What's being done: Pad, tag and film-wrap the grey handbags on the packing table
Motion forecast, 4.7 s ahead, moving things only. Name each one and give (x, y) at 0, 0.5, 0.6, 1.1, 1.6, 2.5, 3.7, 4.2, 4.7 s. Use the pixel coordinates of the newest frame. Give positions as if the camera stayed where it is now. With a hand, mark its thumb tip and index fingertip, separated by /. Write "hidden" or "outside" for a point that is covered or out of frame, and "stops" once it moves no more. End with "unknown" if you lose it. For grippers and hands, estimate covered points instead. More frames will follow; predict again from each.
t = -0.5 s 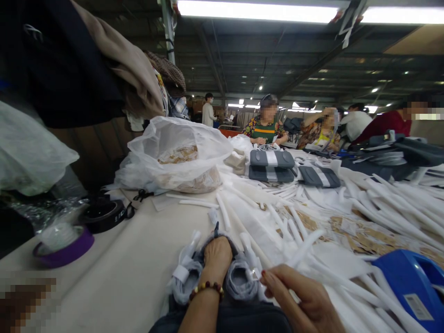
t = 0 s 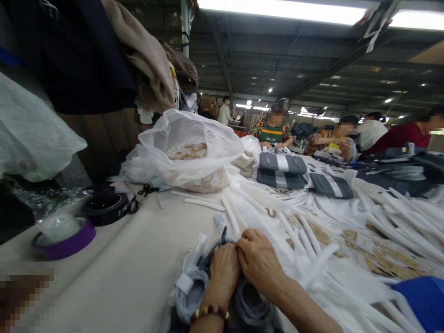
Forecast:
grey handbag with coiled straps: (225, 314) (225, 308) (227, 307) (227, 307) (229, 313) outside stops
translucent film strip: hidden hidden hidden hidden hidden (233, 237) (223, 295) (224, 323) outside
right hand: (241, 248)/(237, 254) (241, 232)/(245, 243) (237, 236)/(240, 244) (237, 243)/(233, 244) (238, 226)/(238, 223) (246, 250)/(237, 237) (224, 298)/(216, 312) unknown

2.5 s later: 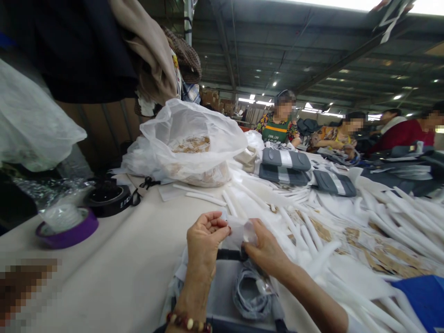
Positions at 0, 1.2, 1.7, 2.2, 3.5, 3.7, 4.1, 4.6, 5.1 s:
translucent film strip: (236, 231) (225, 288) (227, 315) outside outside outside outside outside outside
left hand: (229, 227)/(219, 215) (205, 217)/(202, 214) (212, 221)/(208, 217) (225, 303)/(229, 285) outside outside outside outside outside
right hand: (248, 245)/(240, 231) (226, 291)/(218, 304) unknown

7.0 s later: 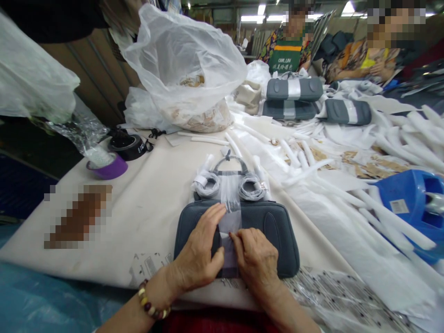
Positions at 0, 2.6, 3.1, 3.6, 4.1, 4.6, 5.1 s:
translucent film strip: (230, 227) hidden hidden (230, 215) (229, 228) stops
piece of clear tape: hidden outside outside (379, 248) (294, 229) (226, 214) (230, 218)
right hand: (236, 232)/(235, 244) outside outside outside outside (235, 219)/(238, 221) (230, 206)/(232, 206)

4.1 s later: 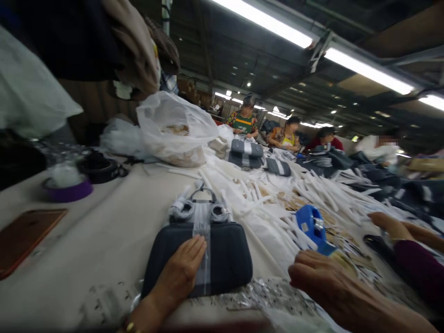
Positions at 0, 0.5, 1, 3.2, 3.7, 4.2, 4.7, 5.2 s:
translucent film strip: (202, 245) (204, 246) (202, 248) hidden hidden (201, 235) (201, 245) (201, 245)
piece of clear tape: (248, 241) (200, 232) (203, 237) hidden hidden hidden hidden hidden
piece of clear tape: hidden hidden hidden (321, 227) (331, 253) (330, 255) (266, 245) (197, 234)
right hand: (295, 277)/(304, 296) (208, 235)/(210, 237) (203, 227)/(204, 227) (326, 222)/(322, 225) (332, 256)/(327, 262) (332, 265)/(331, 275) (227, 250)/(233, 257) (198, 229)/(202, 231)

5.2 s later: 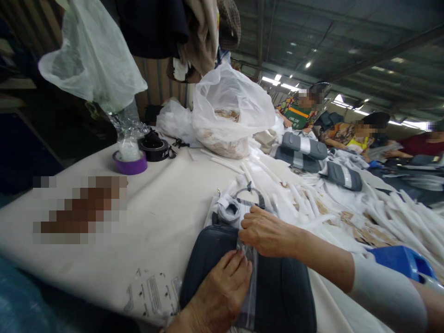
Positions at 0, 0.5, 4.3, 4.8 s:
small hang tag with string: hidden hidden (436, 265) (414, 317)
piece of clear tape: (241, 245) (242, 235) hidden hidden
left hand: (244, 283)/(254, 268) (244, 283)/(254, 267) (293, 265)/(310, 251) (389, 308)/(386, 294)
right hand: (244, 240)/(248, 244) (245, 229)/(246, 219) outside outside

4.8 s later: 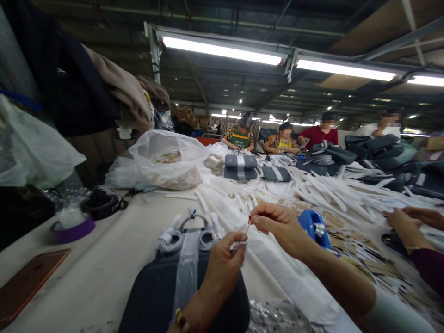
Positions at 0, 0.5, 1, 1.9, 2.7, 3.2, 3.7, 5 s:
grey handbag with coiled straps: (186, 291) (186, 291) (186, 291) (186, 291) (192, 251) (195, 247) (195, 265) hidden
small hang tag with string: (241, 244) (231, 277) (217, 248) (197, 222) (202, 220) (199, 214) (203, 219) hidden
left hand: (245, 247)/(249, 242) (237, 252)/(239, 256) (224, 239)/(229, 239) (199, 228)/(206, 228) (198, 222)/(202, 228) (197, 219)/(201, 224) (198, 221)/(203, 223) unknown
right hand: (252, 218)/(252, 221) (233, 231)/(235, 235) (225, 262)/(224, 229) (214, 201)/(214, 207) (205, 218)/(202, 217) (203, 216)/(200, 213) (205, 224)/(206, 216) unknown

